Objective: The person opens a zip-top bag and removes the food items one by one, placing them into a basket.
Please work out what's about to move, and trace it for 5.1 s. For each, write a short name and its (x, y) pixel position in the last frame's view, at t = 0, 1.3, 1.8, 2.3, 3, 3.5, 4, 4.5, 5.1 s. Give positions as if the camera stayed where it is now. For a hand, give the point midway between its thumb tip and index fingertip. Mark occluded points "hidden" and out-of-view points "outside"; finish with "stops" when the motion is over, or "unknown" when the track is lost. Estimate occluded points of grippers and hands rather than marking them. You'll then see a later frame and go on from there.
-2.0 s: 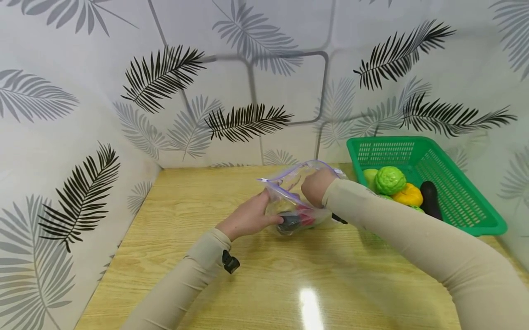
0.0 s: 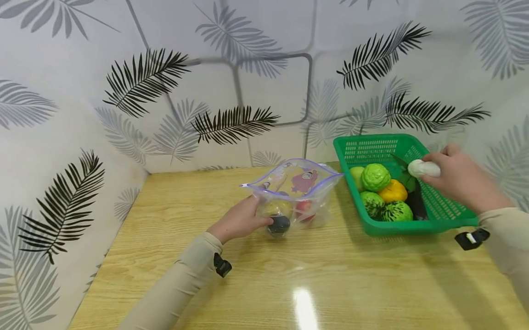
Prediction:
white radish with green leaves: (423, 169) (414, 187) stops
small red fruit: (304, 210) (304, 210) (297, 210) (300, 208) (333, 171) (380, 203) (378, 212) stops
right hand: (409, 169) (293, 192) (298, 202) (301, 204) (324, 173) (368, 201) (353, 195) (297, 192) (285, 199)

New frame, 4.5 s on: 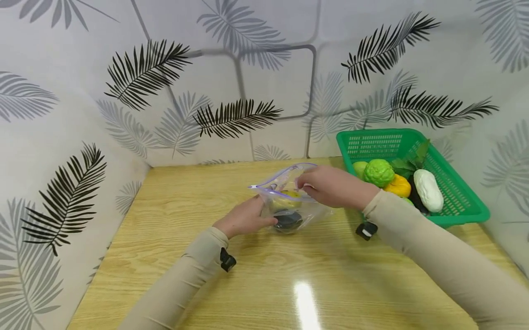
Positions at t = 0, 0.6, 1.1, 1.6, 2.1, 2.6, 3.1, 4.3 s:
yellow mango: (287, 198) (285, 197) (285, 197) (287, 190) (341, 168) (421, 198) (426, 204) (427, 205)
black avocado: (287, 220) (287, 220) (287, 220) (287, 220) (287, 220) (287, 220) (287, 220) (292, 198)
right hand: (300, 187) (287, 194) (288, 196) (294, 193) (340, 171) (415, 195) (418, 194) (289, 195)

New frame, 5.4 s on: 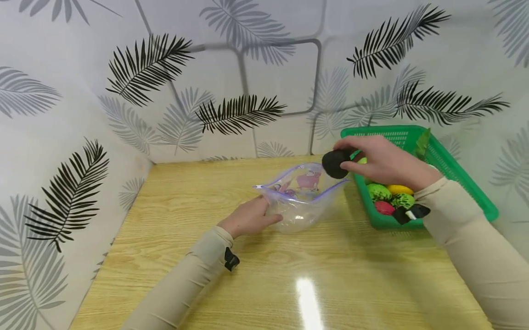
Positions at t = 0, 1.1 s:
black avocado: (336, 164) (384, 159)
right hand: (333, 161) (382, 155)

